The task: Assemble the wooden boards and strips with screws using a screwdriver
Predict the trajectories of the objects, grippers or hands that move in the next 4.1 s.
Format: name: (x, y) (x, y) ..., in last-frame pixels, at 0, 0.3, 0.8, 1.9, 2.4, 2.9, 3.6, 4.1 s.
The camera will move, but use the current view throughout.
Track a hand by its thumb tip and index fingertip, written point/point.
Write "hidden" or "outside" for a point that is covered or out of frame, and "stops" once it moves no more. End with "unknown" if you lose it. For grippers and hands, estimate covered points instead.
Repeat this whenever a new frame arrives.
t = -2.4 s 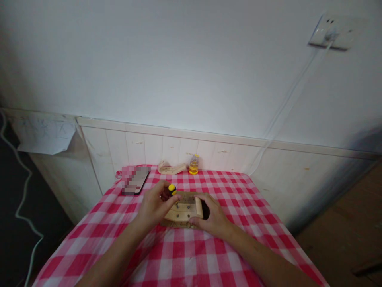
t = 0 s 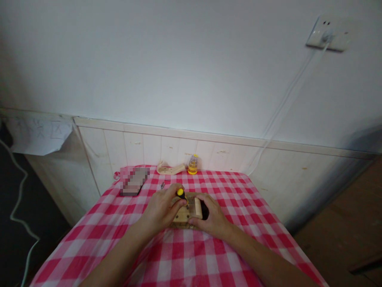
yellow and black screwdriver: (181, 195) (182, 195) (168, 186) (171, 191) (173, 190) (181, 195) stops
left hand: (182, 198)/(183, 192) (182, 199)/(182, 192) (171, 187)/(166, 179) (176, 192)/(169, 188) (174, 193)/(174, 188) (182, 197)/(181, 191) stops

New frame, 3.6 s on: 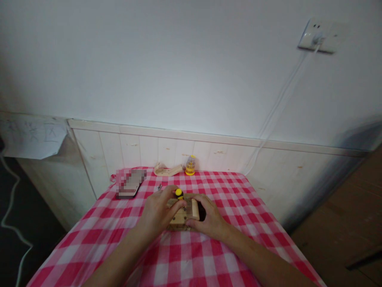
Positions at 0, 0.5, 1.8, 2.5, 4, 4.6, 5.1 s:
yellow and black screwdriver: (180, 197) (180, 197) (169, 191) (169, 191) (169, 193) (170, 183) (188, 186)
left hand: (181, 199)/(179, 191) (181, 200)/(178, 192) (171, 192)/(167, 184) (173, 193)/(167, 187) (172, 194)/(169, 192) (175, 184)/(171, 185) (193, 188)/(191, 188)

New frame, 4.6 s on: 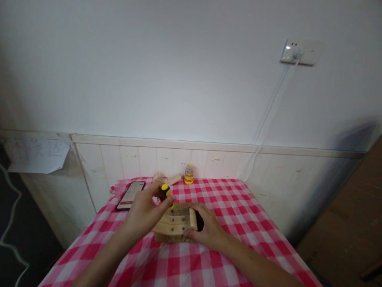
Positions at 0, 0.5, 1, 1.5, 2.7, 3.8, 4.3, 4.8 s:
yellow and black screwdriver: (167, 194) (185, 196) (180, 197) (179, 200) (177, 202) (176, 200) (176, 200) (178, 204)
left hand: (172, 194)/(168, 195) (190, 197)/(188, 198) (185, 199)/(181, 200) (185, 201)/(179, 202) (183, 201)/(178, 201) (181, 202)/(176, 198) (181, 202)/(177, 198) (183, 206)/(176, 202)

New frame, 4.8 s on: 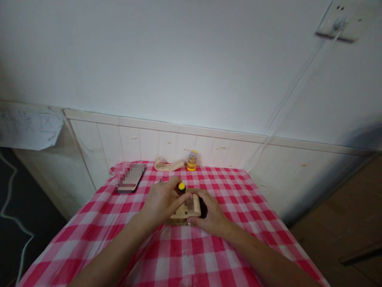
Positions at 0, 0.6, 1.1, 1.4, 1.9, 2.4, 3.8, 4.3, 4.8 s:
yellow and black screwdriver: (182, 190) (182, 189) (176, 183) (169, 184) (168, 186) (168, 187) (181, 189) stops
left hand: (188, 192)/(180, 188) (186, 194)/(183, 190) (180, 186)/(180, 173) (173, 184)/(171, 174) (173, 187)/(169, 183) (174, 188)/(168, 188) (182, 190)/(182, 183) (182, 191)/(181, 184) (182, 191)/(180, 186)

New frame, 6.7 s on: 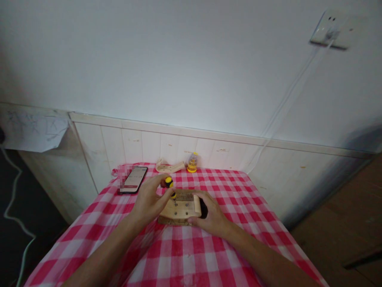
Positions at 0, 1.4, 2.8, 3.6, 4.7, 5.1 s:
yellow and black screwdriver: (170, 186) (173, 188) (179, 191) (182, 191) (171, 188) (172, 189)
left hand: (173, 186)/(170, 179) (173, 189)/(173, 180) (181, 192)/(177, 183) (181, 194)/(185, 185) (172, 187)/(170, 183) (174, 188)/(170, 183)

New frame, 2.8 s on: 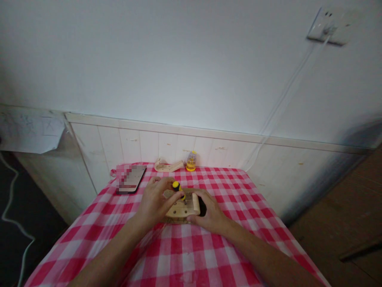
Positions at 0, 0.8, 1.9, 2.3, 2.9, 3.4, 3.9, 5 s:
yellow and black screwdriver: (178, 190) (180, 190) (169, 187) (170, 188) (172, 187) (178, 189) (180, 191) (191, 183)
left hand: (180, 191)/(175, 182) (179, 193)/(183, 184) (170, 187)/(169, 182) (173, 187)/(168, 182) (172, 188)/(173, 179) (178, 191)/(177, 184) (179, 192)/(181, 185) (196, 179)/(199, 180)

